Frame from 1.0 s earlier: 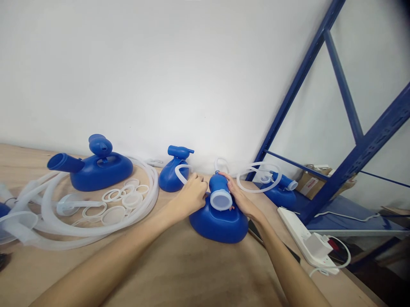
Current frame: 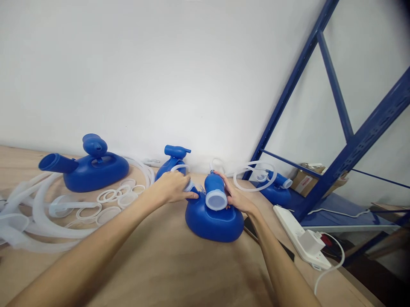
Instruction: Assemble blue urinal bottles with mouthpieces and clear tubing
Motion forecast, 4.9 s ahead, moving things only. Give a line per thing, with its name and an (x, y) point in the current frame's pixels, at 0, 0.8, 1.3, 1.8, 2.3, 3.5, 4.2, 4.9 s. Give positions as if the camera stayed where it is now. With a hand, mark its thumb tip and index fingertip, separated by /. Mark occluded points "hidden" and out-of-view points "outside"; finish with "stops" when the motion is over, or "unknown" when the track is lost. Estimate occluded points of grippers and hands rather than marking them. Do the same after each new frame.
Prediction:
clear tubing with connector: (202, 171) (205, 174) (185, 166) (169, 194) (176, 238) stops
small white ring: hidden (191, 188) (191, 188) (191, 188) (195, 183) hidden (81, 195) (81, 195)
translucent cap with strap: hidden (217, 203) (216, 201) (218, 199) (217, 200) (205, 197) (205, 200) (205, 203)
left hand: (197, 196)/(186, 186) (188, 177)/(184, 185) (133, 119)/(150, 119) (132, 236)/(154, 206) (200, 186)/(191, 187) (147, 176)/(138, 177) (206, 198)/(201, 195) (203, 201)/(198, 200)

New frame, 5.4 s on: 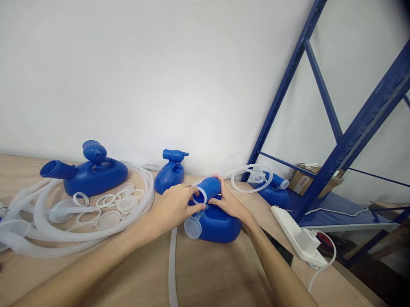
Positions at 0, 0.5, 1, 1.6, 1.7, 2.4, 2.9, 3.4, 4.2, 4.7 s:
blue mouthpiece: (208, 188) (208, 189) (207, 190) (206, 186) (205, 186) (203, 185) (204, 185) (204, 186) (200, 190) (200, 185)
translucent cap with strap: (193, 228) (193, 228) (193, 228) (194, 229) (194, 229) (130, 218) (116, 219) (103, 221) stops
left hand: (204, 207)/(197, 201) (197, 207)/(192, 212) (128, 195)/(127, 189) (203, 203)/(205, 207) (202, 201)/(204, 205) (157, 202)/(158, 201) (182, 194)/(179, 192) (195, 198)/(190, 200) (188, 205)/(197, 189) (195, 179)/(192, 177)
right hand: (206, 200)/(211, 174) (205, 200)/(211, 175) (206, 199)/(212, 176) (205, 194)/(211, 176) (203, 195)/(211, 176) (200, 194)/(211, 176) (200, 194)/(212, 176) (197, 204)/(208, 174) (212, 182)/(214, 175) (214, 185)/(215, 176)

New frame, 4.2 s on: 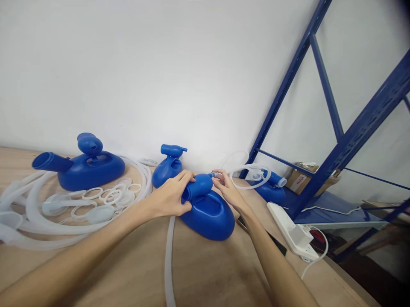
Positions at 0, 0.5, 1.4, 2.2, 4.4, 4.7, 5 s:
blue mouthpiece: (199, 186) (198, 180) (198, 179) (207, 193) (205, 181) stops
clear tubing with connector: (170, 236) (169, 236) (167, 235) (163, 249) (137, 68) (62, 79) (55, 174)
left hand: (186, 201)/(196, 184) (194, 174)/(191, 172) (195, 181)/(192, 171) (195, 180)/(197, 196) (85, 106)/(81, 108) (49, 106)/(41, 116) (74, 169)/(72, 168)
right hand: (211, 178)/(213, 172) (213, 181)/(215, 172) (214, 179)/(217, 165) (287, 148)/(286, 148) (249, 137)/(258, 128) (176, 120)/(174, 121) (127, 155)/(130, 154)

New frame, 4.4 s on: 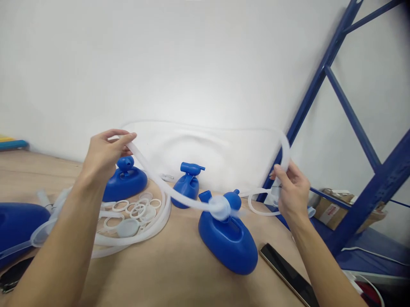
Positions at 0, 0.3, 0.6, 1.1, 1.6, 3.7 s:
blue urinal bottle: (228, 240) (228, 240) (228, 240) (228, 240) (228, 240) (217, 197)
blue mouthpiece: (232, 201) (232, 201) (232, 201) (232, 201) (232, 201) (213, 178)
clear tubing with connector: (205, 129) (143, 128) (116, 192) (70, 230) stops
left hand: (137, 135)/(132, 135) (113, 135)/(103, 141) (121, 185)/(117, 183) (143, 191)/(148, 179) (178, 197)/(180, 180) (213, 188)/(200, 174)
right hand: (275, 165)/(282, 155) (206, 147)/(201, 146) (157, 173)/(157, 172) (165, 188)/(162, 188) (239, 218)/(236, 193) (263, 202)/(277, 195)

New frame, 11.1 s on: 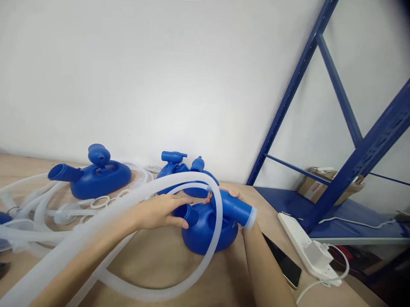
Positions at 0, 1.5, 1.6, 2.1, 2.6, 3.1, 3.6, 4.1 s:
blue mouthpiece with cap: (233, 207) (225, 227) (224, 226) (217, 213) (208, 218) (211, 197) (209, 187) (206, 186)
clear tubing with connector: (186, 177) (175, 187) (175, 185) (169, 182) (165, 173) (165, 170) (162, 166) (135, 173)
left hand: (192, 224)/(204, 200) (207, 208)/(200, 208) (205, 205)/(199, 205) (197, 192)/(193, 201) (189, 179)/(191, 185) (194, 182)/(194, 191) (188, 173)/(190, 176) (195, 193)/(191, 178)
right hand: (222, 188)/(214, 189) (204, 211)/(200, 204) (205, 208)/(199, 201) (200, 189)/(189, 173) (230, 217)/(201, 168) (199, 205)/(197, 190) (197, 195)/(196, 176) (198, 198)/(189, 182)

